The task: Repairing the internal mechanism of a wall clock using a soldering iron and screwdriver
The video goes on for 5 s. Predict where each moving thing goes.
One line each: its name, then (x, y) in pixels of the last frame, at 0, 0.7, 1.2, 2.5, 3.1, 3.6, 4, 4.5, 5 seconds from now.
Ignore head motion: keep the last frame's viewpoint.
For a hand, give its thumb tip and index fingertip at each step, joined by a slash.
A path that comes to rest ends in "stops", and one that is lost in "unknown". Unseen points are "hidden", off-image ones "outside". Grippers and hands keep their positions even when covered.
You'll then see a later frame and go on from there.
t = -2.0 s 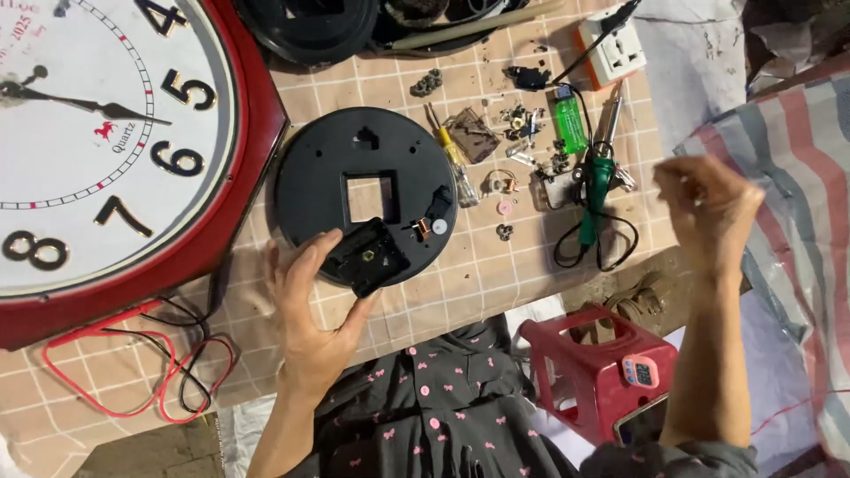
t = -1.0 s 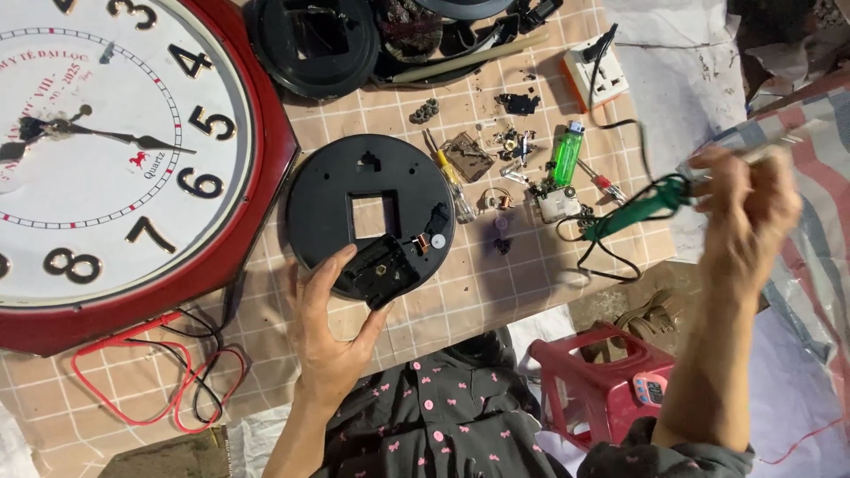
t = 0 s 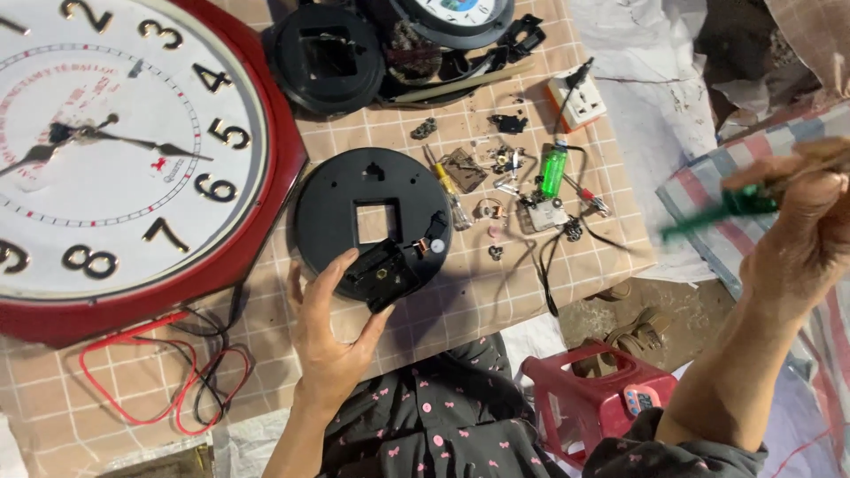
green soldering iron: (757, 199) (659, 226) (617, 288) (547, 257) (553, 252) (566, 259) (559, 261) (541, 254) (534, 250)
black square clock movement case: (382, 275) (387, 273) (400, 273) (440, 301) (456, 302) stops
left hand: (388, 299)/(338, 267) (399, 299)/(350, 266) (407, 300)/(366, 262) (437, 331)/(409, 297) (457, 333)/(433, 297) (456, 339)/(431, 300) (455, 340)/(432, 304) (451, 339)/(430, 307) (444, 335)/(430, 309)
right hand: (829, 178)/(760, 190) (696, 224)/(675, 214) (665, 286)/(648, 293) (542, 266)/(570, 238) (543, 263)/(575, 236) (554, 268)/(590, 245) (548, 271)/(581, 247) (530, 261)/(562, 250) (526, 261)/(558, 244)

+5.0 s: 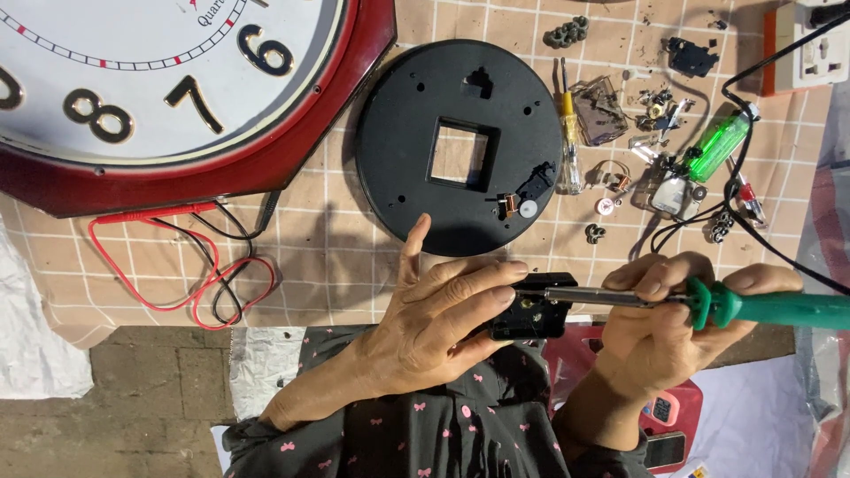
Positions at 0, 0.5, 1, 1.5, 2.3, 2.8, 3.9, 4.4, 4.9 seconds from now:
green soldering iron: (709, 304) (729, 300) (731, 306) (708, 308) (704, 308) (703, 312) (718, 277) (714, 220) (615, 111)
black square clock movement case: (537, 305) (534, 307) (534, 310) (538, 314) (538, 314) (538, 314) (489, 226) stops
left hand: (506, 329)/(505, 307) (512, 329)/(507, 305) (512, 337)/(509, 311) (515, 341)/(513, 314) (512, 337)/(512, 314) (512, 340)/(512, 312) (478, 260)/(472, 193) (477, 258)/(476, 182) (479, 260)/(470, 180)
right hand: (675, 303)/(730, 291) (693, 297)/(747, 282) (697, 298)/(766, 280) (678, 300)/(725, 288) (673, 305)/(720, 294) (670, 307)/(721, 297) (688, 274)/(741, 260) (694, 218)/(754, 191) (569, 119)/(593, 95)

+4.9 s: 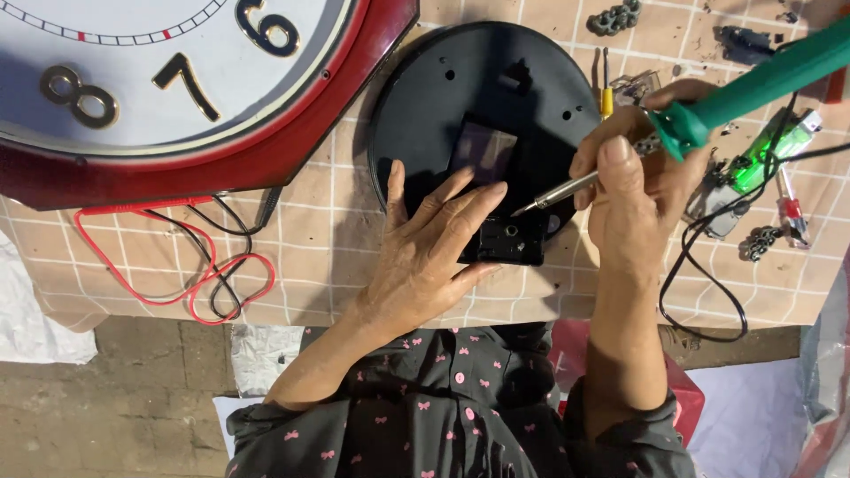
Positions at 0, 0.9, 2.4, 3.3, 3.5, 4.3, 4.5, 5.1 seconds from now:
green soldering iron: (677, 130) (628, 119) (827, 242) (848, 262) (822, 249) (806, 243) stops
black square clock movement case: (511, 234) (509, 233) (516, 235) (521, 237) (519, 236) (514, 240) (513, 236) (452, 214)
left hand: (495, 270)/(495, 191) (492, 269)/(485, 212) (497, 263)/(506, 202) (503, 271)/(514, 200) (500, 270)/(510, 200) (498, 270)/(505, 197) (500, 266)/(498, 199) (445, 250)/(409, 175)
right hand: (619, 134)/(651, 107) (568, 133)/(609, 92) (767, 232)/(799, 209) (802, 248)/outside (793, 243)/outside (797, 263)/outside (808, 275)/outside (612, 269)/(614, 239)

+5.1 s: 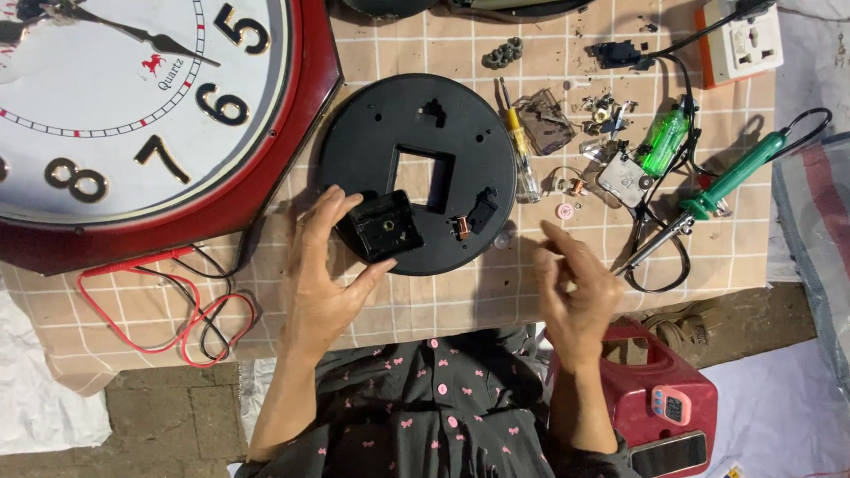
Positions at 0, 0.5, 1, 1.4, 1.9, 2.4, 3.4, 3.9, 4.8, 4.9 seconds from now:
black square clock movement case: (386, 226) (378, 228) (379, 230) (397, 228) (427, 230) (429, 227) (427, 240) (457, 263) (442, 246) (428, 234)
small black plastic plate: (483, 208) (483, 208) (477, 184) (488, 188) (545, 226) (579, 227) (596, 223) stops
copper coil on metal core: (461, 227) (461, 227) (460, 211) (478, 208) (552, 225) (595, 227) (594, 210) stops
left hand: (391, 259)/(339, 197) (384, 261)/(328, 197) (388, 264)/(335, 202) (405, 260)/(358, 198) (429, 264)/(401, 197) (432, 264)/(401, 197) (429, 268)/(395, 213) (453, 297)/(423, 244) (441, 281)/(417, 219) (430, 266)/(398, 208)
right hand: (542, 254)/(544, 230) (507, 230)/(504, 207) (454, 219)/(461, 188) (482, 212)/(484, 204) (553, 231)/(563, 226) (601, 230)/(611, 225) (609, 229)/(621, 222) (540, 282)/(536, 256) (501, 277)/(505, 239) (529, 283)/(534, 247)

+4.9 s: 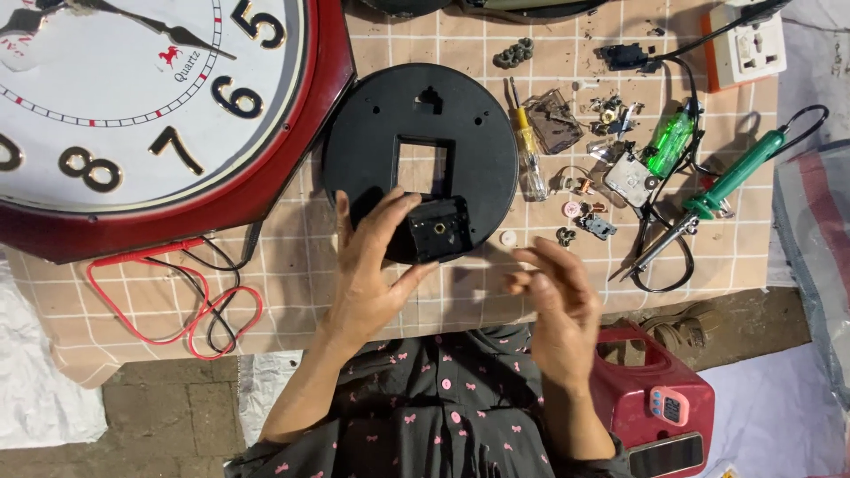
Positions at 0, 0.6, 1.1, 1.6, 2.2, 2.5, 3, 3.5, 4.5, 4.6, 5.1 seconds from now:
small white gear: (509, 238) (509, 238) (509, 238) (509, 238) (509, 238) (516, 224) (548, 211) stops
small black plastic plate: (598, 227) (598, 227) (598, 227) (598, 227) (598, 227) (598, 227) (597, 219) (598, 224) (617, 229) (624, 230) (591, 238)
left hand: (441, 259)/(413, 201) (438, 256)/(407, 196) (419, 258)/(376, 194) (356, 236)/(329, 205) (350, 232)/(335, 205) (350, 232)/(338, 207) (346, 231)/(333, 207) (346, 228)/(333, 203) (342, 227)/(340, 204) stops
right hand: (538, 277)/(543, 242) (581, 285)/(577, 263) (633, 275)/(635, 261) (633, 243)/(636, 239) (534, 237)/(536, 235) (522, 226)/(528, 220) (604, 222)/(610, 214) (607, 225)/(619, 217) (619, 228)/(632, 235) (629, 231)/(639, 233) (603, 241)/(607, 233)

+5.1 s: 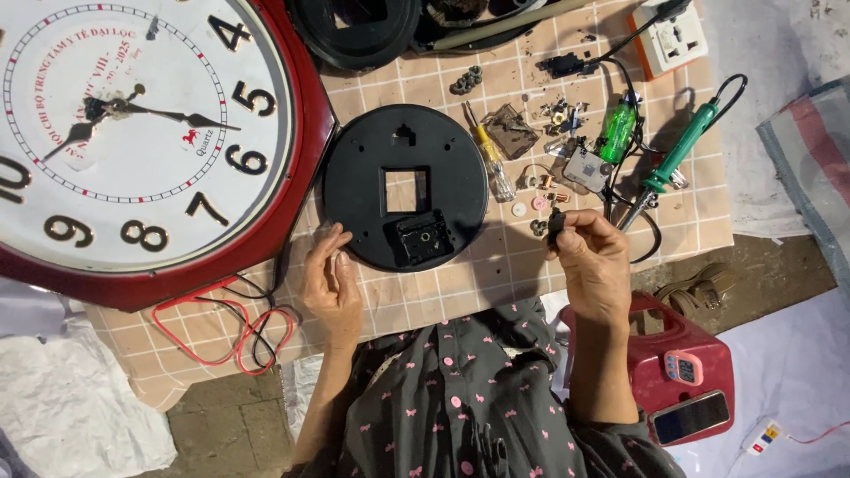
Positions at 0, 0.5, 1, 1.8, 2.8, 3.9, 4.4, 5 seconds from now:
small black plastic plate: (555, 228) (533, 252) (535, 282) (520, 275) (463, 302) (471, 309) (487, 295) (495, 300)
copper coil on metal core: (560, 198) (560, 198) (560, 198) (560, 198) (560, 198) (560, 198) (559, 198) (514, 296)
left hand: (339, 253)/(339, 236) (340, 256)/(337, 238) (340, 261)/(337, 243) (340, 260)/(338, 243) (453, 316)/(445, 304) (466, 319)/(461, 312) (475, 306)/(470, 295) (490, 309)/(488, 295)
right hand: (561, 231)/(564, 224) (538, 259)/(541, 247) (544, 275)/(552, 273) (521, 277)/(526, 273) (486, 288)/(480, 283) (479, 311)/(482, 295) (569, 204)/(569, 198) (519, 304)/(532, 292)

